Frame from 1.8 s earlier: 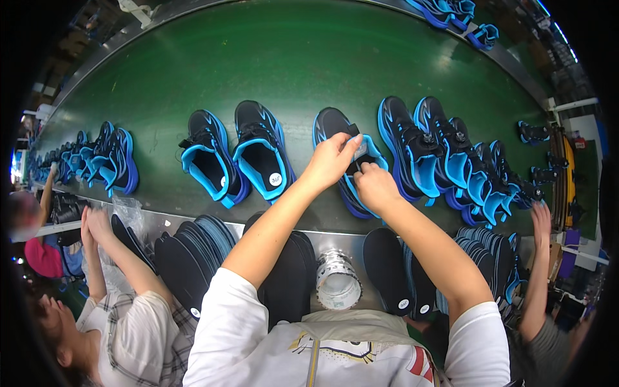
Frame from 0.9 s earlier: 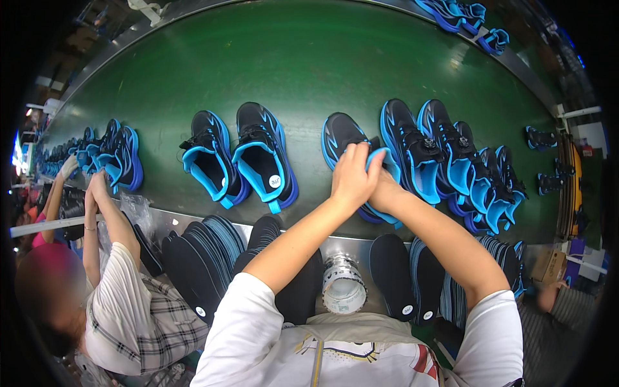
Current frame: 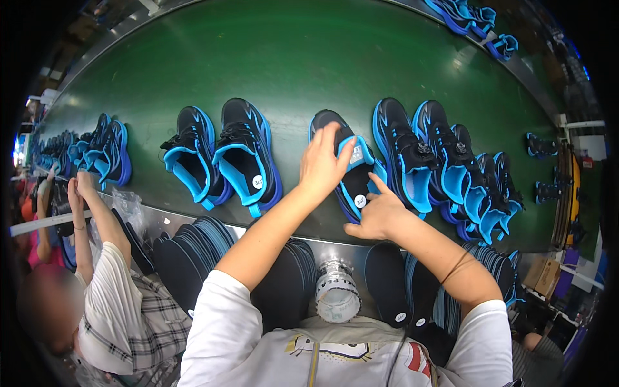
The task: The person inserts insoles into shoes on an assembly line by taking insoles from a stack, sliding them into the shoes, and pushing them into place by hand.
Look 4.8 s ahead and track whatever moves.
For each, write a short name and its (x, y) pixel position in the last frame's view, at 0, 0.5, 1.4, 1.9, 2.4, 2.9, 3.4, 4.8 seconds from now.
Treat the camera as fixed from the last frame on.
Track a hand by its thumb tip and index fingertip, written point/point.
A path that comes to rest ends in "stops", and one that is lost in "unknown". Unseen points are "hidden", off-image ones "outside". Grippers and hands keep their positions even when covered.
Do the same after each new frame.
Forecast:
black and blue sneaker: (346, 164) (342, 175) (328, 158) stops
black and blue sneaker: (402, 155) (402, 155) (402, 155) (401, 158) (393, 158) (394, 166) (390, 168) (392, 177)
black insole with blue underside: (356, 188) (354, 199) (336, 183) stops
black insole with blue underside: hidden (425, 273) (429, 279) (474, 254) (467, 229) (399, 177) (393, 178) (390, 198)
left hand: (349, 143)/(338, 131) (344, 183)/(340, 164) (331, 162)/(332, 154) (385, 168)/(391, 154) (415, 159)/(410, 134) (413, 148)/(395, 158) (409, 143)/(394, 157) (397, 190)/(399, 175)
right hand: (352, 227)/(376, 222) (357, 247)/(362, 235) (422, 310)/(441, 289) (476, 287)/(475, 280) (480, 225)/(476, 232) (406, 202)/(413, 194) (409, 197)/(408, 192) (421, 247)/(424, 241)

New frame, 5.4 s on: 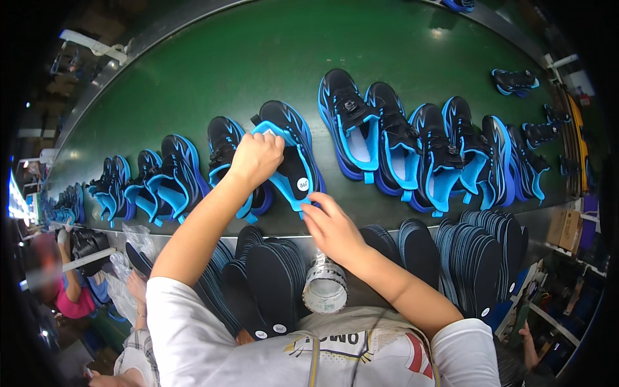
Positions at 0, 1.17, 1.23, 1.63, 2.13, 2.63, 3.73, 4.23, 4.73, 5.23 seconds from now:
black and blue sneaker: (348, 124) (351, 129) (346, 135) (349, 155) (347, 161) (349, 160) (349, 159) (348, 172) (349, 167) (376, 172)
black insole with blue underside: (419, 253) (399, 163) (392, 164) (355, 166) (356, 172) (360, 169) (361, 177) (364, 201) (357, 182) (357, 182)
left hand: (274, 149)/(267, 143) (356, 111)/(344, 102) (353, 117)/(338, 114) (347, 133)/(331, 150) (348, 135)/(334, 148) (348, 136)/(332, 151) (348, 157)/(342, 140) (353, 192)/(347, 183) (335, 160)/(330, 153) (396, 278)/(389, 274)
right hand: (309, 222)/(308, 211) (424, 202)/(429, 199) (414, 200)/(418, 197) (361, 187)/(363, 183) (367, 198)/(367, 194) (360, 191)/(362, 187) (357, 214)/(361, 191) (387, 250)/(383, 237) (426, 217)/(444, 182) (495, 192)/(508, 155)

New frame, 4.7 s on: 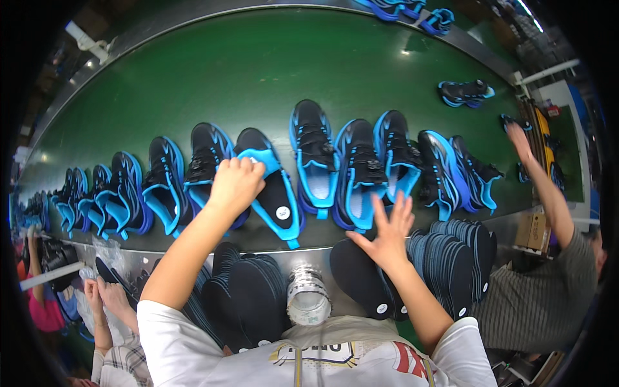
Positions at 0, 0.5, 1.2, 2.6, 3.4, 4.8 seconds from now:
black and blue sneaker: (312, 157) (312, 157) (312, 157) (338, 168) (332, 172) (331, 171)
black and blue sneaker: (440, 174) (436, 173) (441, 143) (438, 150) stops
black insole with blue underside: hidden (407, 276) (407, 276) (415, 263) (343, 177) (340, 181)
left hand: (256, 178)/(251, 172) (307, 295)/(300, 291) (339, 304)/(342, 295) (333, 149)/(316, 136) (333, 152)/(327, 145) (332, 158)/(327, 140)
right hand: (352, 233)/(370, 197) (439, 203)/(454, 165) (442, 157)/(454, 147) (411, 292)/(425, 270) (350, 190)/(352, 186) (347, 195)/(348, 189)

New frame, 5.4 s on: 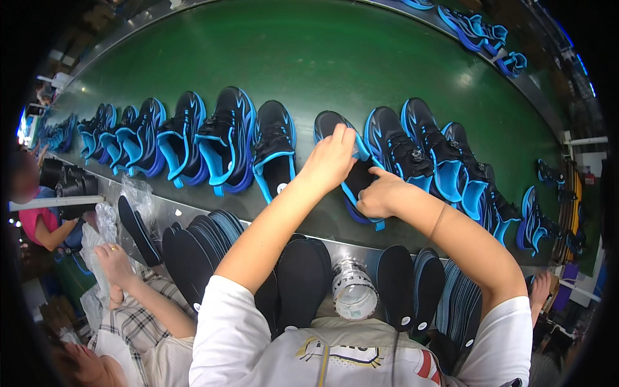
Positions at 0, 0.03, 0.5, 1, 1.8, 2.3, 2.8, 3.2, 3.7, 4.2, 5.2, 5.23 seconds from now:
black and blue sneaker: (397, 153) (397, 153) (397, 153) (397, 153) (397, 153) (398, 164) (397, 171) (399, 175) (397, 178) (397, 182) stops
black insole with blue underside: (359, 179) (360, 180) (372, 201) (350, 182) (346, 177) stops
black insole with blue underside: hidden hidden hidden (445, 282) (450, 294) (465, 213) (412, 183) (409, 187) (406, 185) (407, 191) (405, 200) (405, 199)
left hand: (354, 158)/(351, 136) (354, 158)/(351, 137) (357, 187)/(363, 175) (326, 156)/(330, 144) (361, 143)/(352, 153) (419, 166)/(408, 138) (413, 152)/(393, 160) (414, 152)/(393, 165) (413, 157)/(393, 168) (408, 159)/(407, 143) (390, 169)/(391, 155) (389, 169)/(390, 154)
right hand: (364, 208)/(373, 206) (363, 214)/(375, 210) (376, 244)/(380, 237) (375, 237)/(380, 222) (412, 319)/(429, 294) (470, 240)/(473, 240) (404, 202)/(408, 195) (413, 211)/(412, 206) (405, 207)/(405, 202) (411, 218)/(413, 217) (463, 217)/(468, 200) (456, 219)/(461, 202)

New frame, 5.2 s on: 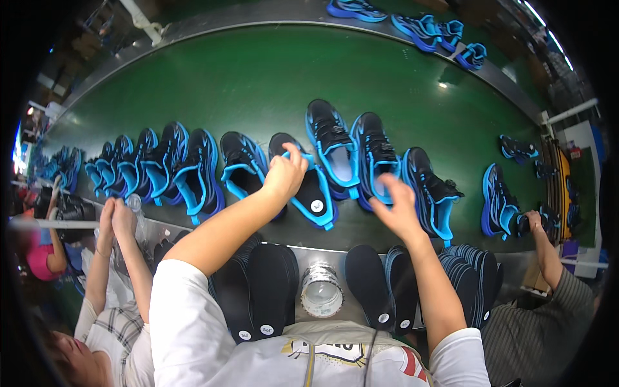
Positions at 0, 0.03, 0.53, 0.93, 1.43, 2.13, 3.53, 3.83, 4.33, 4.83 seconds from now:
black and blue sneaker: (246, 171) (246, 171) (301, 178) (238, 173) stops
black and blue sneaker: (332, 147) (332, 147) (332, 147) (332, 147) (330, 155) (349, 185) stops
black insole with blue underside: (246, 182) (246, 182) (306, 190) (248, 185) (248, 185) (248, 185) (248, 185) (248, 185) hidden hidden
black insole with blue underside: (403, 288) (403, 288) (403, 288) (402, 277) (449, 253) (390, 229) (423, 253) (381, 218) (439, 282) (446, 288)
left hand: (293, 169)/(292, 156) (293, 169)/(292, 155) (288, 173)/(288, 166) (276, 126)/(268, 137) (332, 133)/(319, 128) (356, 165)/(336, 170) (361, 165)/(345, 168) (361, 162)/(345, 170) (347, 179)/(342, 167) (373, 232)/(373, 240)
right hand: (378, 203)/(381, 184) (374, 207)/(375, 188) (412, 243)/(417, 229) (392, 309)/(411, 292) (447, 278)/(450, 262) (390, 213)/(401, 221) (410, 248)/(427, 252) (373, 227)/(385, 227) (426, 304)/(440, 301) (495, 293)/(504, 290)

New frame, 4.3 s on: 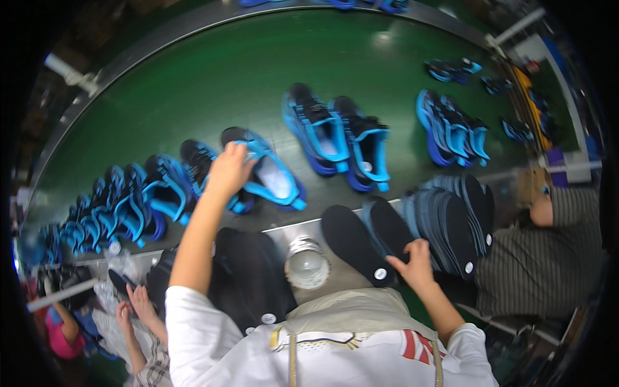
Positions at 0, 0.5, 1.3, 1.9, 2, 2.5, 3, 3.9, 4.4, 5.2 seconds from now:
black and blue sneaker: (264, 169) (261, 169) (261, 169) (261, 169) (257, 170) (271, 166) (274, 167) (275, 168) (277, 171) (255, 147)
black insole with blue underside: (479, 205) (479, 205) (482, 201) (376, 164) (340, 190) (275, 176) (277, 176) (279, 179) (281, 188) (255, 157)
left hand: (253, 161)/(243, 152) (269, 202)/(270, 210) (346, 265)/(350, 244) (261, 175)/(238, 149) (248, 162)/(228, 141) (256, 152)/(254, 161) (252, 152)/(253, 166) (266, 157)/(246, 160) (232, 180)/(224, 162) (253, 197)/(232, 189)
right hand: (391, 260)/(408, 253) (476, 225)/(485, 218) (486, 217)/(494, 210) (386, 166)/(386, 170) (334, 184)/(344, 188) (284, 192)/(289, 177) (285, 180)/(286, 177) (296, 206)/(311, 192) (318, 216)/(310, 206) (285, 174)/(284, 162)

